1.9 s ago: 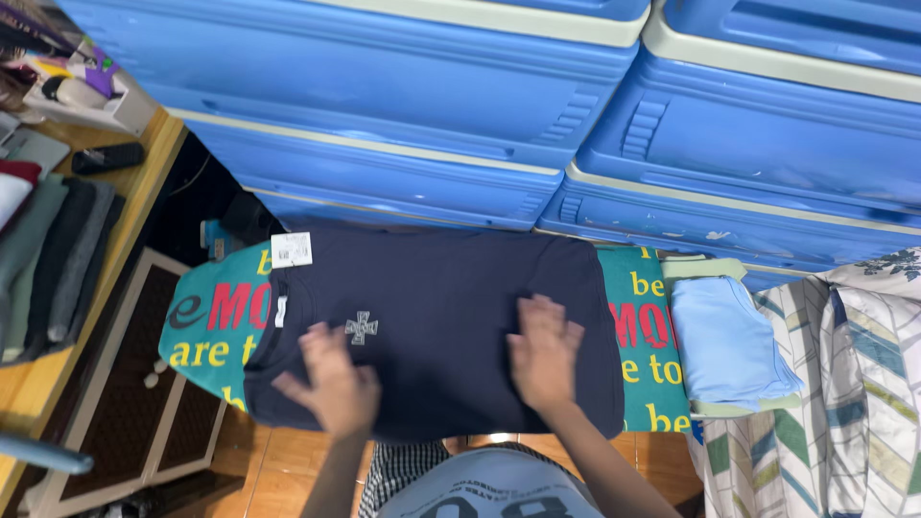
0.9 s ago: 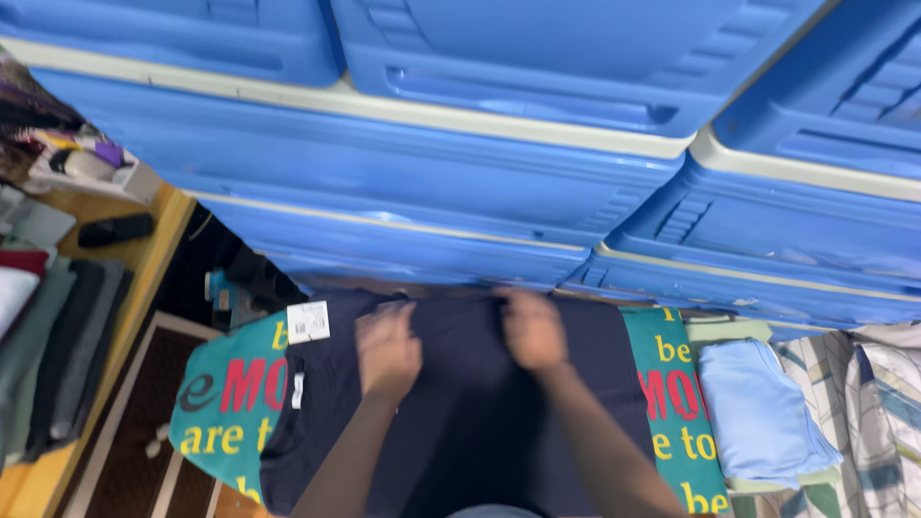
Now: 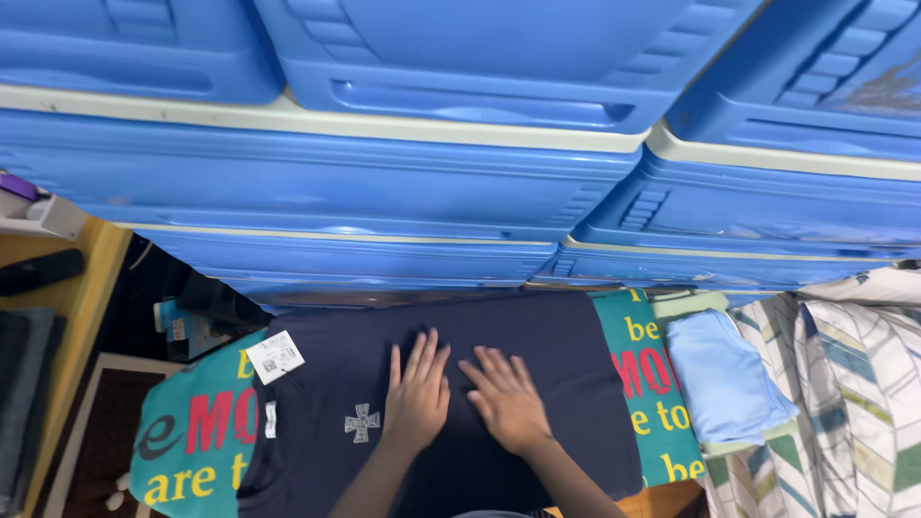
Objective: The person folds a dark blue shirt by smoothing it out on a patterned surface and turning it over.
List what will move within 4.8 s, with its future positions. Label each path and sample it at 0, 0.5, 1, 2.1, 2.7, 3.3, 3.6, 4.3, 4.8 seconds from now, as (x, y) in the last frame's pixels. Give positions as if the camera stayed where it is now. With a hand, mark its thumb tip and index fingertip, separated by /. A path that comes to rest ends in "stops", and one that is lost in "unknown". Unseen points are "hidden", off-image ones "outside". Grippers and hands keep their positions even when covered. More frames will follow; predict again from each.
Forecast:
dark blue T-shirt: (443, 403) (453, 406) (460, 400) (466, 413) (462, 414) (465, 403) (463, 406) (455, 405) (450, 409)
left hand: (442, 379)/(439, 344) (316, 435)/(283, 413) (282, 502)/(271, 496) (442, 436)/(423, 399) (433, 434)/(416, 397) (433, 432)/(414, 395) (406, 387)/(384, 350) (353, 311)/(335, 285) (355, 329)/(347, 314)
right hand: (488, 388)/(483, 356) (639, 377)/(646, 353) (628, 425)/(642, 424) (621, 400)/(647, 389) (474, 382)/(472, 341) (572, 308)/(580, 278) (508, 348)/(511, 313) stops

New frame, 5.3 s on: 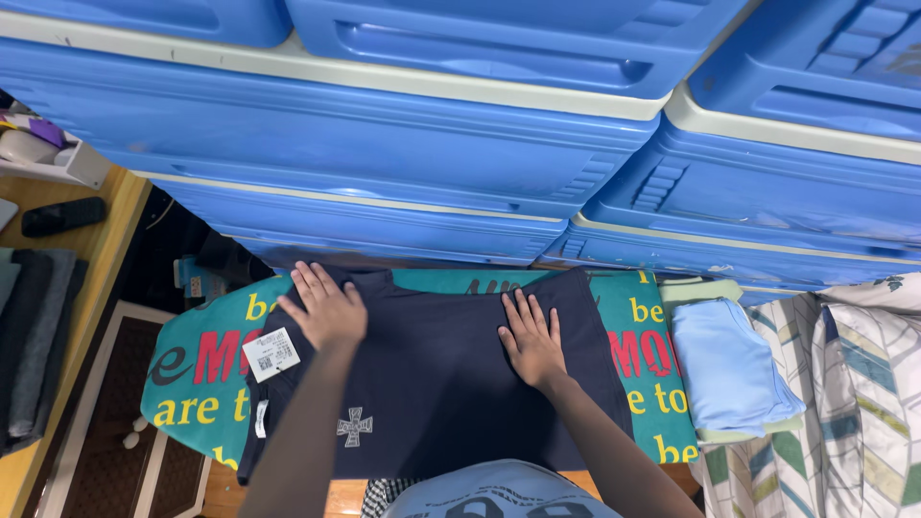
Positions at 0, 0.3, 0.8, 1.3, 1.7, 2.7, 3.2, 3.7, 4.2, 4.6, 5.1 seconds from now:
dark blue T-shirt: (439, 381) (437, 387) (445, 386) (456, 381) (461, 289) (474, 286) (465, 313) (456, 358) (459, 353) (463, 364) (457, 367)
left hand: (350, 287)/(315, 260) (408, 327)/(378, 294) (324, 289)/(286, 272) (304, 301)/(298, 300) (219, 196)/(236, 180) (278, 307)/(271, 314) (233, 363)/(272, 343) (297, 444)/(282, 451) (322, 505)/(316, 487) (312, 516)/(292, 502) (432, 416)/(419, 377)
right hand: (502, 330)/(506, 297) (502, 335)/(505, 302) (518, 331)/(525, 294) (587, 310)/(590, 309) (660, 201)/(662, 214) (668, 289)/(657, 282) (687, 346)/(677, 339) (617, 392)/(638, 389) (627, 440)/(655, 442) (639, 437)/(668, 423) (476, 423)/(471, 382)

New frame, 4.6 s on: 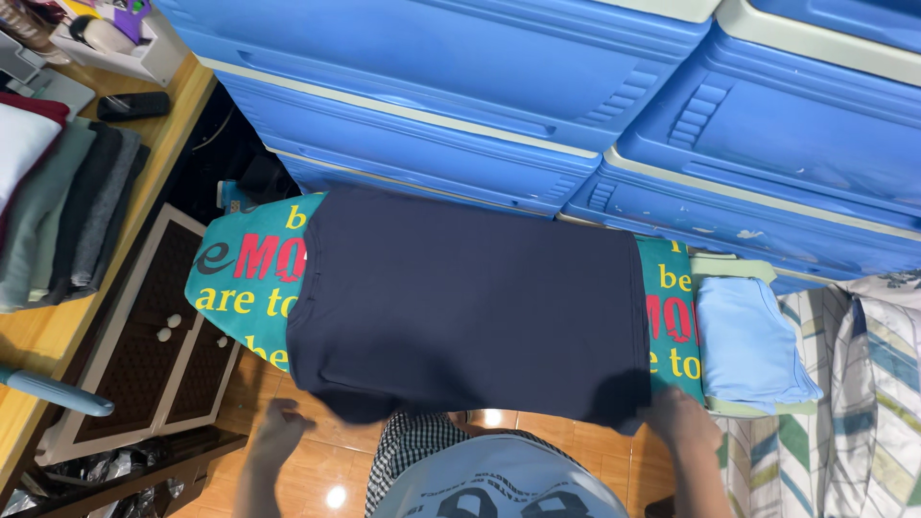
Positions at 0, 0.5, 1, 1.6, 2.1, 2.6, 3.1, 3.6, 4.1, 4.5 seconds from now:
dark blue T-shirt: (472, 309) (466, 306) (466, 308) (471, 307) (472, 313) (463, 297) (459, 317) (461, 323) (452, 315) (454, 309)
left hand: (309, 417)/(293, 402) (435, 337)/(429, 298) (311, 361)/(279, 344) (284, 384)/(269, 373) (423, 303)/(428, 272) (403, 243)/(398, 212) (345, 237)/(339, 205) (416, 216)/(415, 200) (455, 284)/(455, 252) (350, 260)/(333, 226)
right hand: (636, 406)/(668, 399) (475, 350)/(477, 312) (631, 362)/(662, 357) (641, 378)/(668, 377) (470, 327)/(470, 295) (524, 261)/(538, 233) (591, 261)/(602, 236) (567, 238)/(580, 226) (501, 291)/(508, 261) (631, 290)/(660, 271)

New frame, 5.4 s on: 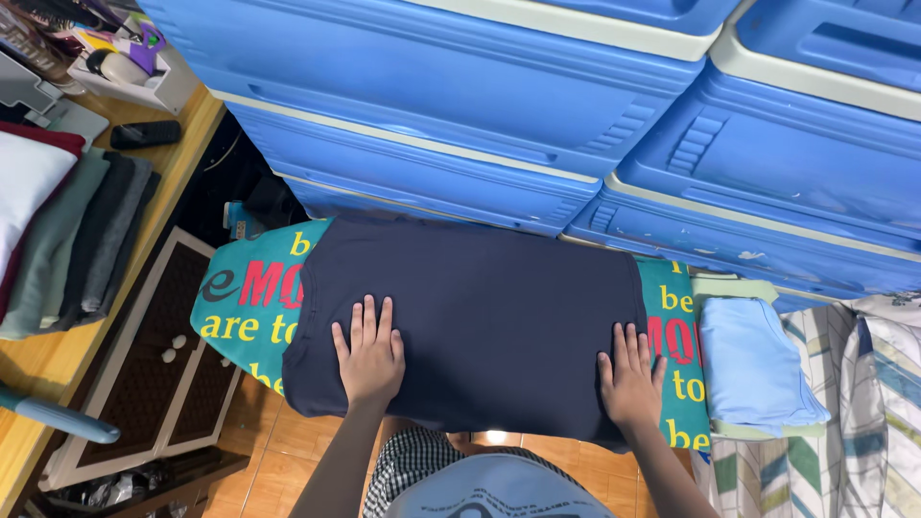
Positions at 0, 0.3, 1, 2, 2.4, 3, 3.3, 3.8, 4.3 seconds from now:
dark blue T-shirt: (469, 328) (476, 326) (471, 328) (452, 322) (452, 317) (463, 326) (455, 322) (466, 315) (474, 318)
left hand: (394, 333)/(386, 299) (400, 369)/(407, 335) (386, 349)/(396, 344) (561, 342)/(570, 306) (354, 326)/(341, 291) (378, 313)/(363, 274) (542, 317)/(550, 283) (488, 324)/(492, 291) (308, 349)/(289, 354)
right hand: (603, 355)/(621, 325) (587, 362)/(608, 333) (484, 284)/(484, 253) (593, 378)/(619, 353) (424, 370)/(409, 332) (633, 329)/(650, 303) (632, 374)/(651, 358) (550, 386)/(566, 350) (615, 341)/(660, 318)

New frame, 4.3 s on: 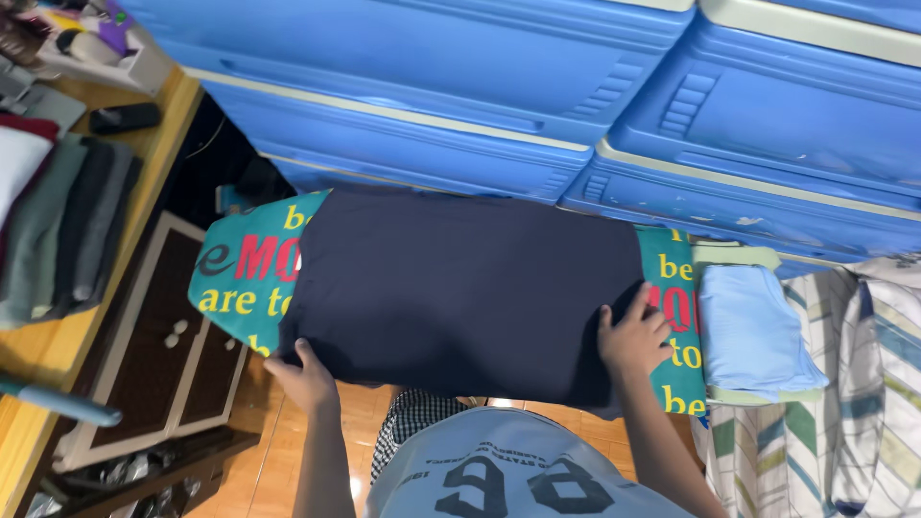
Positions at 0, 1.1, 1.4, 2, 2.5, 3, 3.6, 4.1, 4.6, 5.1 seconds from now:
left hand: (300, 337)/(281, 344) (476, 326)/(471, 286) (370, 308)/(362, 274) (451, 293)/(453, 256) (384, 250)/(384, 217) (381, 250)/(380, 218) (382, 249)/(381, 216) (389, 258)/(382, 221) (385, 269)/(378, 235) (474, 326)/(474, 291)
right hand: (604, 312)/(648, 287) (479, 324)/(477, 288) (600, 305)/(607, 275) (473, 287)/(477, 252) (588, 254)/(581, 237) (608, 244)/(606, 240) (496, 273)/(499, 243) (574, 262)/(599, 236) (557, 290)/(563, 260) (486, 303)/(483, 270)

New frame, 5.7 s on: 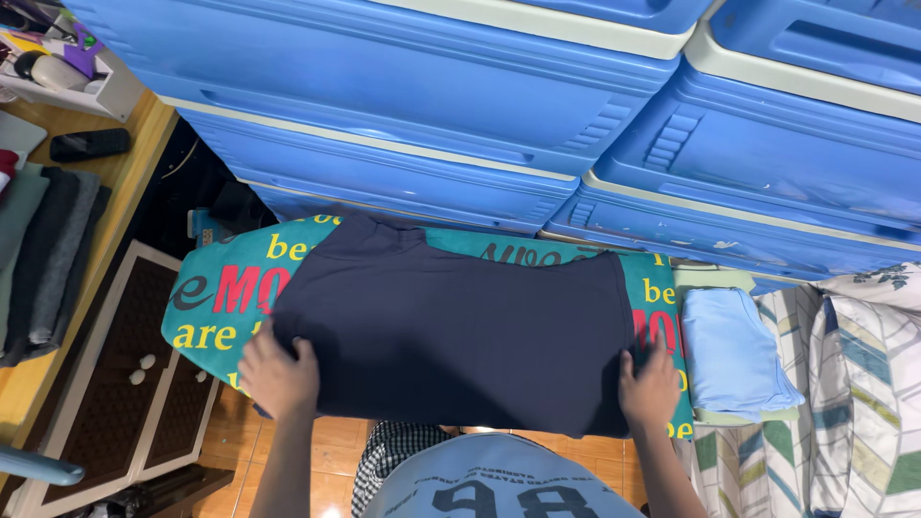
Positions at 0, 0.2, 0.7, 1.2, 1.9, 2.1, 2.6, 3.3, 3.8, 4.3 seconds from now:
dark blue T-shirt: (452, 338) (459, 340) (459, 326) (462, 281) (464, 292) (463, 309) (454, 318) (463, 318) (465, 319) (458, 316)
left hand: (302, 342)/(273, 322) (294, 332)/(268, 334) (297, 270)/(275, 271) (336, 250)/(286, 238) (281, 300)/(287, 298) (297, 342)/(292, 345) (279, 383)/(267, 373) (416, 339)/(407, 305) (418, 334)/(405, 293) (317, 316)/(293, 283)
right hand: (625, 357)/(661, 336) (620, 371)/(645, 365) (628, 295)/(632, 298) (609, 299)/(616, 286) (644, 336)/(634, 341) (625, 371)/(624, 388) (613, 398)/(637, 423) (509, 357)/(509, 321) (518, 337)/(532, 303) (597, 307)/(606, 281)

